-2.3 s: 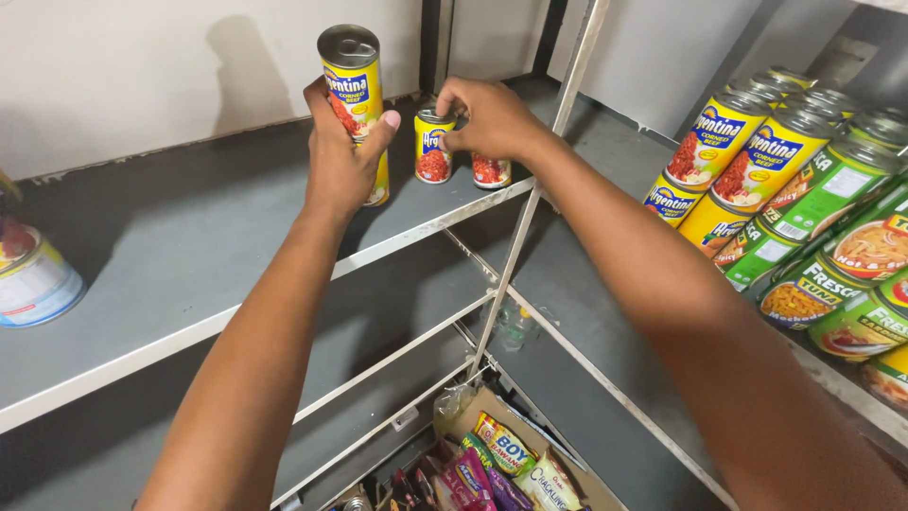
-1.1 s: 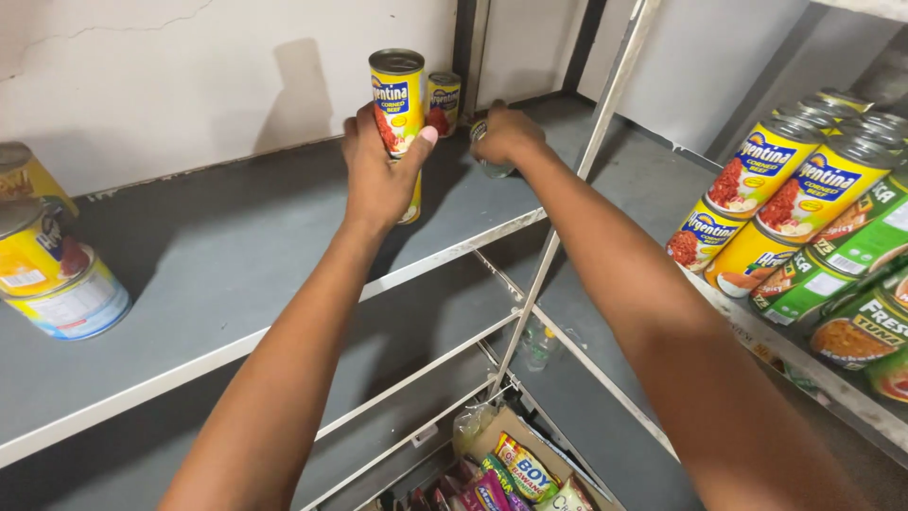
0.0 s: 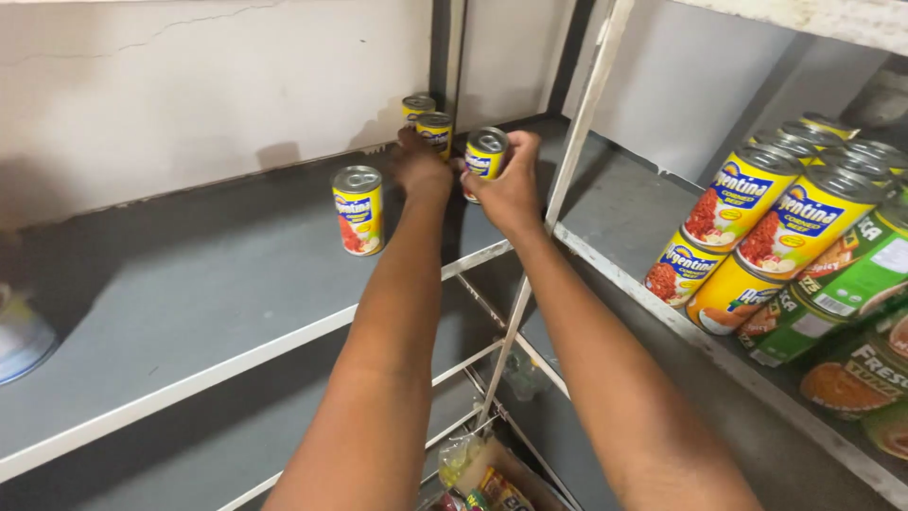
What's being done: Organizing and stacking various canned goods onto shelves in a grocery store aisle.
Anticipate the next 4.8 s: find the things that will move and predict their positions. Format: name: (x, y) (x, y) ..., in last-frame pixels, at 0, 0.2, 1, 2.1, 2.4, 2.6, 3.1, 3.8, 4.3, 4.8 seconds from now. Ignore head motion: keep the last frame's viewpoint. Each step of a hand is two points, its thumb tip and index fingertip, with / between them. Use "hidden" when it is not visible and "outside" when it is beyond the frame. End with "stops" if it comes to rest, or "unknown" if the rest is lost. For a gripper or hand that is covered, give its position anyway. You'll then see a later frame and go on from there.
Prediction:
yellow Argentina corned beef can: (359, 210) (359, 210) (359, 210) (359, 210) (359, 210) (365, 205) (380, 194) (383, 127) (390, 117) (386, 127)
yellow Argentina corned beef can: (484, 160) (482, 160) (469, 153) (460, 146) stops
left hand: (461, 164)/(408, 135) (455, 166)/(405, 141) (438, 146)/(406, 133) (437, 146)/(414, 135) (451, 169)/(430, 154) (397, 202)/(368, 141) (379, 175)/(392, 141) (399, 159)/(362, 127) (414, 152)/(378, 132) (405, 189)/(376, 177)
right hand: (468, 171)/(507, 136) (466, 176)/(499, 137) (470, 182)/(479, 170) (464, 187)/(465, 162) (468, 180)/(469, 162) (472, 168)/(473, 164) (472, 169)/(469, 166) (471, 174)/(468, 172) (474, 173)/(471, 173) (463, 167)/(464, 169)

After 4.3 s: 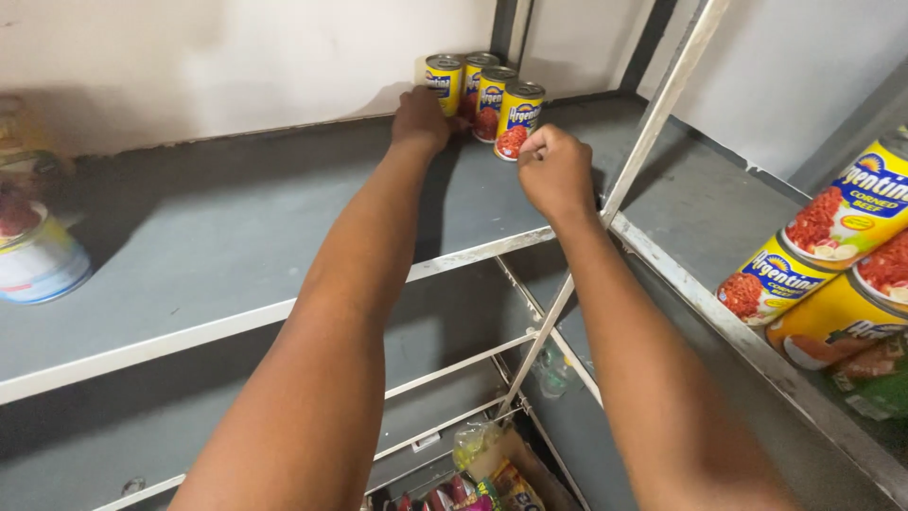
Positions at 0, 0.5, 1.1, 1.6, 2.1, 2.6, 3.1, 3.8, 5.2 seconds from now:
left hand: (464, 126)/(428, 102) (452, 164)/(422, 150) outside outside outside outside outside outside outside
right hand: (529, 152)/(526, 151) (518, 144)/(518, 146) (291, 242)/(284, 239) outside outside outside outside outside outside

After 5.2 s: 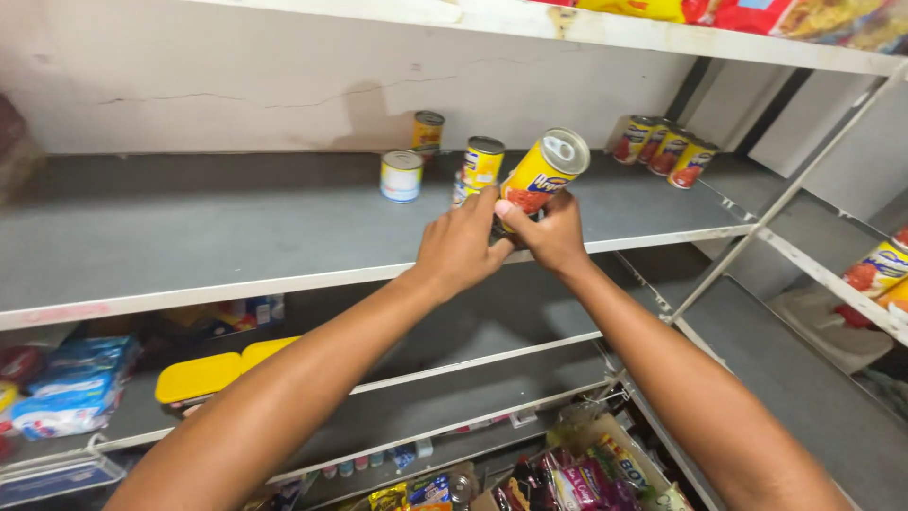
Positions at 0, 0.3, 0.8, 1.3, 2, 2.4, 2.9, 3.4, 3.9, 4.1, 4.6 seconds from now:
yellow Argentina corned beef can: (542, 173) (667, 173) (680, 182) (660, 198) (657, 166) (648, 161) (645, 155) (654, 153) stops
yellow Argentina corned beef can: (504, 227) (621, 210) (641, 202) (628, 179) (633, 172) (631, 171) (633, 169) (629, 168) (671, 165) stops
left hand: (505, 244)/(494, 199) (618, 228)/(596, 200) (621, 232)/(618, 191) (632, 194)/(606, 163) (634, 187)/(610, 159) (634, 185)/(609, 161) (636, 187)/(609, 161) (616, 201)/(600, 165) (614, 200)/(613, 170) stops
right hand: (498, 211)/(505, 192) (624, 193)/(624, 191) (659, 212)/(680, 203) (658, 219)/(678, 216) (640, 184)/(654, 177) (642, 179)/(652, 171) (641, 184)/(645, 174) (616, 191)/(621, 170) (639, 179)/(675, 163) (645, 177)/(689, 158) (644, 176)/(672, 169)

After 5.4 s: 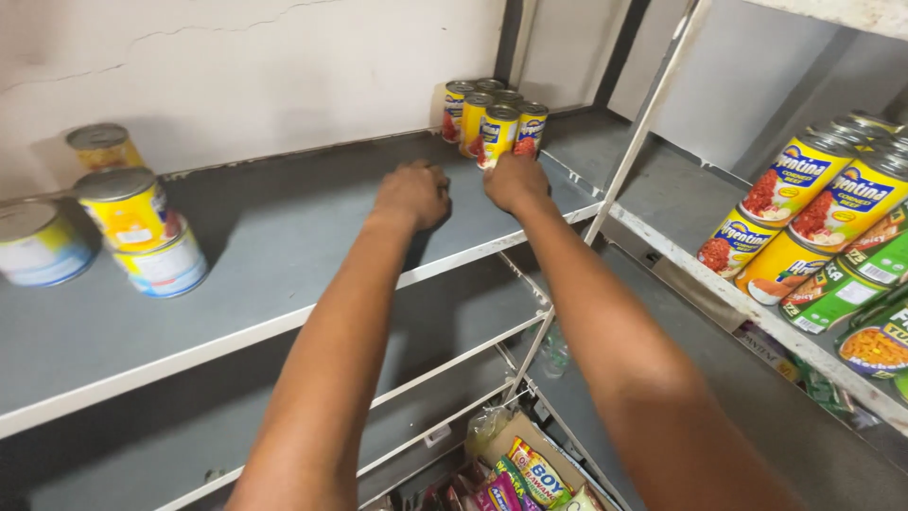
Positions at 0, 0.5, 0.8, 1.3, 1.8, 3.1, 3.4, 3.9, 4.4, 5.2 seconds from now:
short white and blue can: (37, 244) (37, 244) (37, 244) (109, 246) (309, 219) (523, 170) (530, 166) stops
stack of two short cans, yellow on white-blue: (143, 233) (143, 233) (143, 233) (156, 238) (352, 214) (559, 152) (566, 145) (561, 140) stops
left hand: (443, 195)/(440, 184) (385, 233)/(389, 232) (38, 211)/outside (139, 274)/(64, 199) (324, 250)/(280, 186) (519, 196)/(493, 155) (519, 193)/(507, 168) (517, 190)/(502, 171) stops
right hand: (486, 172)/(503, 168) (452, 211)/(459, 202) (206, 297)/(227, 181) (141, 279)/(168, 199) (335, 246)/(351, 180) (546, 175)/(576, 167) (549, 176)/(560, 186) (546, 179)/(552, 180) (544, 180)/(545, 176) (540, 186)/(543, 181)

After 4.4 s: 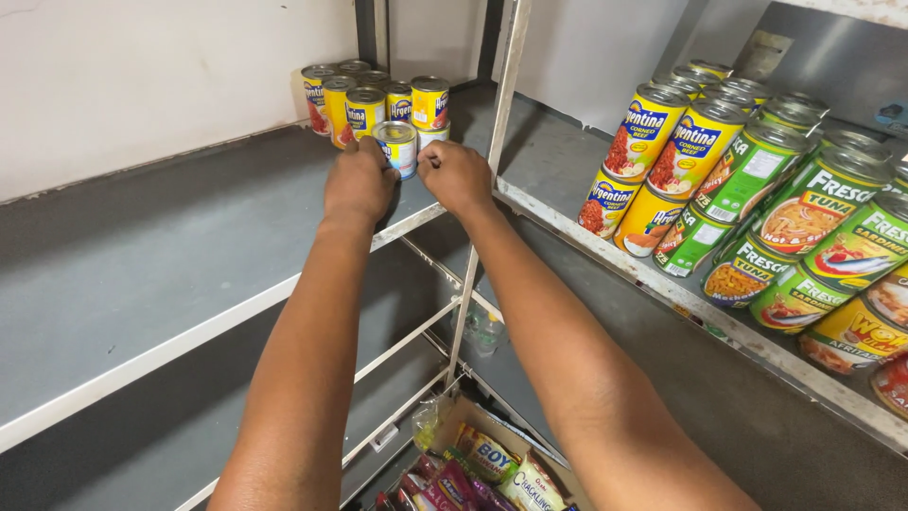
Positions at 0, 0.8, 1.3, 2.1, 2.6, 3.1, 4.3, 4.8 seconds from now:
small yellow-orange can: outside outside outside outside outside (116, 185) (143, 211) (125, 217)
left hand: (395, 175)/(373, 155) (396, 174)/(374, 156) (131, 211)/(116, 161) outside outside (62, 154)/(95, 159) (113, 188)/(127, 192) (111, 196)/(119, 203)
right hand: (422, 163)/(422, 158) (417, 170)/(421, 164) (419, 170)/(432, 169) (415, 170)/(427, 168) (388, 176)/(392, 175) (103, 217)/(128, 197) (114, 232)/(150, 201) (118, 234)/(149, 203)

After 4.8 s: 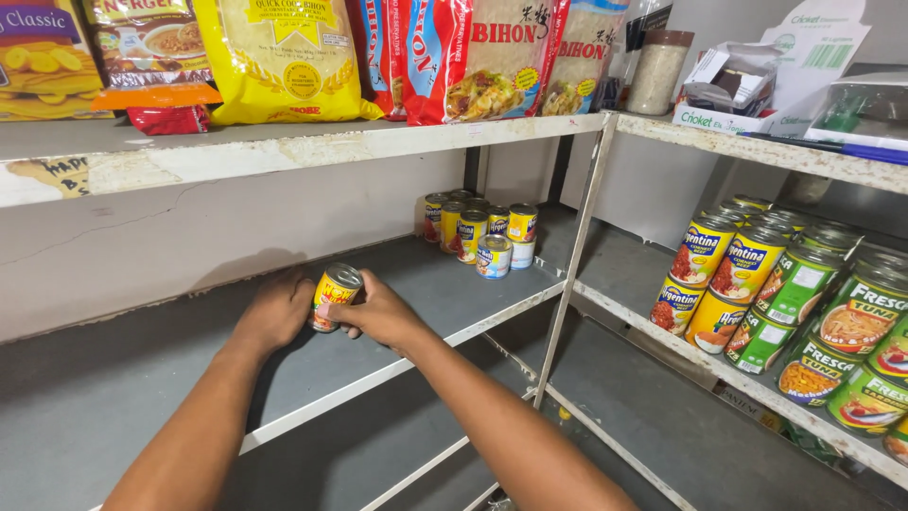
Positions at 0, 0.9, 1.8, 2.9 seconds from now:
small yellow-orange can: (333, 298) (335, 296) (471, 211) (501, 220)
left hand: (308, 285)/(306, 290) (307, 286)/(299, 288) (327, 313)/(314, 304) (327, 312)/(313, 305)
right hand: (323, 309)/(336, 290) (325, 311)/(339, 288) (459, 219)/(481, 200) (500, 238)/(519, 219)

